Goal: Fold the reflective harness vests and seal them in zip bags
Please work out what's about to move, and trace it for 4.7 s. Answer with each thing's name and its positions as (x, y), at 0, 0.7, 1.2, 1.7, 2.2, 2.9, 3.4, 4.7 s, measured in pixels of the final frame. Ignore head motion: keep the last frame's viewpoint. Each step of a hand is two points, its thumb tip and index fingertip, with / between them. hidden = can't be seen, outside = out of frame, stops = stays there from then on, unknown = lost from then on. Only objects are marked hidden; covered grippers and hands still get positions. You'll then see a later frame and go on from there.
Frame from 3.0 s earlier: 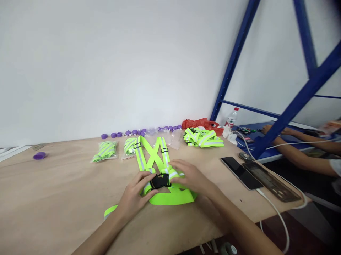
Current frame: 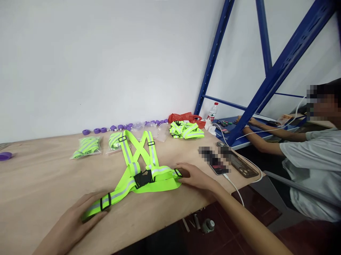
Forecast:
neon green reflective harness vest: (143, 172) (140, 173) (138, 184) (141, 186) (142, 185) (147, 184) (145, 182) (141, 184)
left hand: (106, 210)/(111, 192) (97, 204)/(103, 187) (83, 228)/(93, 208) (91, 231)/(101, 212) (135, 234)/(132, 205) (138, 234)/(139, 205) (136, 233)/(139, 204) (101, 234)/(106, 206)
right hand: (178, 180)/(172, 169) (179, 178)/(175, 167) (183, 189)/(178, 178) (186, 193)/(178, 180) (137, 162)/(136, 158) (130, 153)/(128, 151) (128, 139)/(127, 135) (166, 156)/(164, 150)

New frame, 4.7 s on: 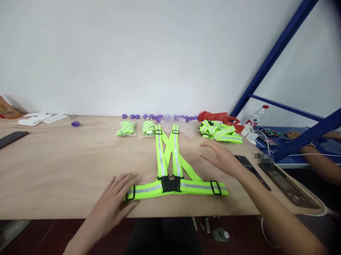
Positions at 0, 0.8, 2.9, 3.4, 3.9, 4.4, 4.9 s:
neon green reflective harness vest: (170, 172) (168, 172) (171, 172) (173, 170) (171, 173) (177, 166) (178, 168)
left hand: (137, 200)/(141, 180) (134, 196)/(133, 184) (145, 173)/(143, 165) (142, 168)/(139, 162) (129, 163)/(129, 163) (193, 193)/(191, 184) (191, 200)/(193, 188)
right hand: (198, 153)/(197, 147) (152, 212)/(149, 196) (160, 199)/(153, 188) (162, 206)/(159, 186) (163, 206)/(157, 191) (173, 215)/(165, 211) (217, 197)/(213, 187)

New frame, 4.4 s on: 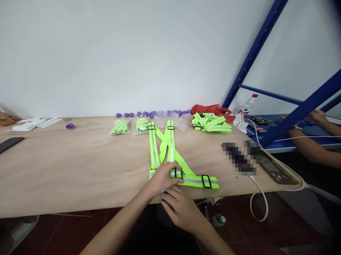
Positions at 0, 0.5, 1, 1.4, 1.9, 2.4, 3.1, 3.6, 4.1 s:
left hand: (183, 181)/(182, 172) (182, 187)/(184, 176) (180, 194)/(180, 174) (179, 192)/(181, 173) (181, 194)/(182, 179) (178, 191)/(181, 182) (162, 183)/(175, 180) (158, 180)/(173, 180) (166, 188)/(175, 177)
right hand: (164, 201)/(158, 198) (205, 182)/(201, 174) (194, 171)/(193, 159) (207, 166)/(202, 159) (210, 191)/(204, 172) (207, 190)/(205, 174) (211, 194)/(200, 183) (217, 197)/(207, 188) (214, 185)/(206, 176)

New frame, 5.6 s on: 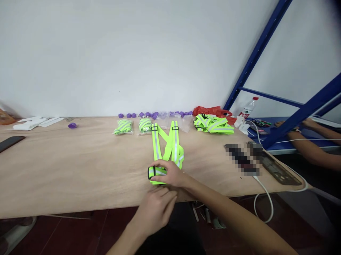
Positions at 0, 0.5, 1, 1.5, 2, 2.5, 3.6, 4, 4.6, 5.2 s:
neon green reflective harness vest: (167, 155) (167, 155) (170, 172) (171, 165) (171, 171) (171, 171) (171, 184) (174, 180) (175, 176) (176, 191)
left hand: (172, 195)/(177, 194) (158, 188)/(161, 179) (163, 204)/(164, 200) (165, 170)/(162, 178) (172, 203)/(166, 186) (165, 188)/(170, 187) (167, 213)/(170, 190) (165, 187)/(168, 185) (166, 184)/(168, 172) (171, 191)/(173, 177)
right hand: (150, 179)/(148, 167) (158, 186)/(153, 172) (175, 204)/(170, 191) (176, 171)/(177, 174) (179, 190)/(175, 173) (182, 185)/(179, 182) (184, 205)/(177, 188) (183, 185)/(183, 182) (182, 190)/(182, 184) (186, 201)/(180, 201)

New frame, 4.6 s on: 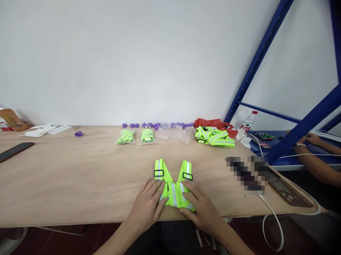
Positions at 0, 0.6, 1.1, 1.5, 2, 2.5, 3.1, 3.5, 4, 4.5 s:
neon green reflective harness vest: (174, 189) (175, 206) (177, 202) (177, 204) (177, 189) (177, 182) (177, 183) (174, 186) (174, 179) (177, 179)
left hand: (165, 197)/(168, 184) (170, 205)/(173, 190) (171, 211)/(172, 198) (172, 234)/(179, 197) (176, 190)/(175, 189) (170, 169)/(167, 171) (171, 163)/(172, 164) (169, 163)/(167, 158) (168, 178)/(166, 168) (176, 177)/(176, 167)
right hand: (182, 205)/(182, 198) (185, 217)/(179, 217) (181, 226)/(181, 202) (181, 239)/(177, 202) (182, 193)/(180, 191) (179, 173)/(179, 170) (171, 186)/(171, 167) (168, 193)/(165, 174) (170, 185)/(168, 170) (172, 184)/(170, 167)

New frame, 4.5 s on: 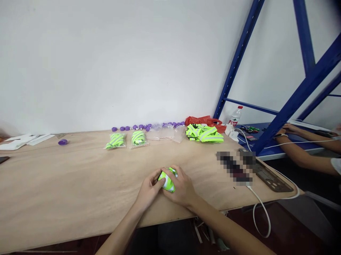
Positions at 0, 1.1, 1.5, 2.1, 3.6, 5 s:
neon green reflective harness vest: (168, 180) (197, 177) (218, 187) (209, 188) (177, 194) (172, 192)
clear plastic zip bag: hidden hidden (158, 131) (162, 132) (165, 169) hidden
left hand: (166, 178)/(167, 168) (158, 142)/(158, 135) (153, 134)/(151, 130) (149, 133)/(154, 131) (159, 172)/(173, 172) unknown
right hand: (164, 186)/(162, 169) (194, 180)/(190, 167) (214, 190)/(209, 174) (204, 190)/(201, 175) (176, 199)/(172, 184) (169, 199)/(174, 179)

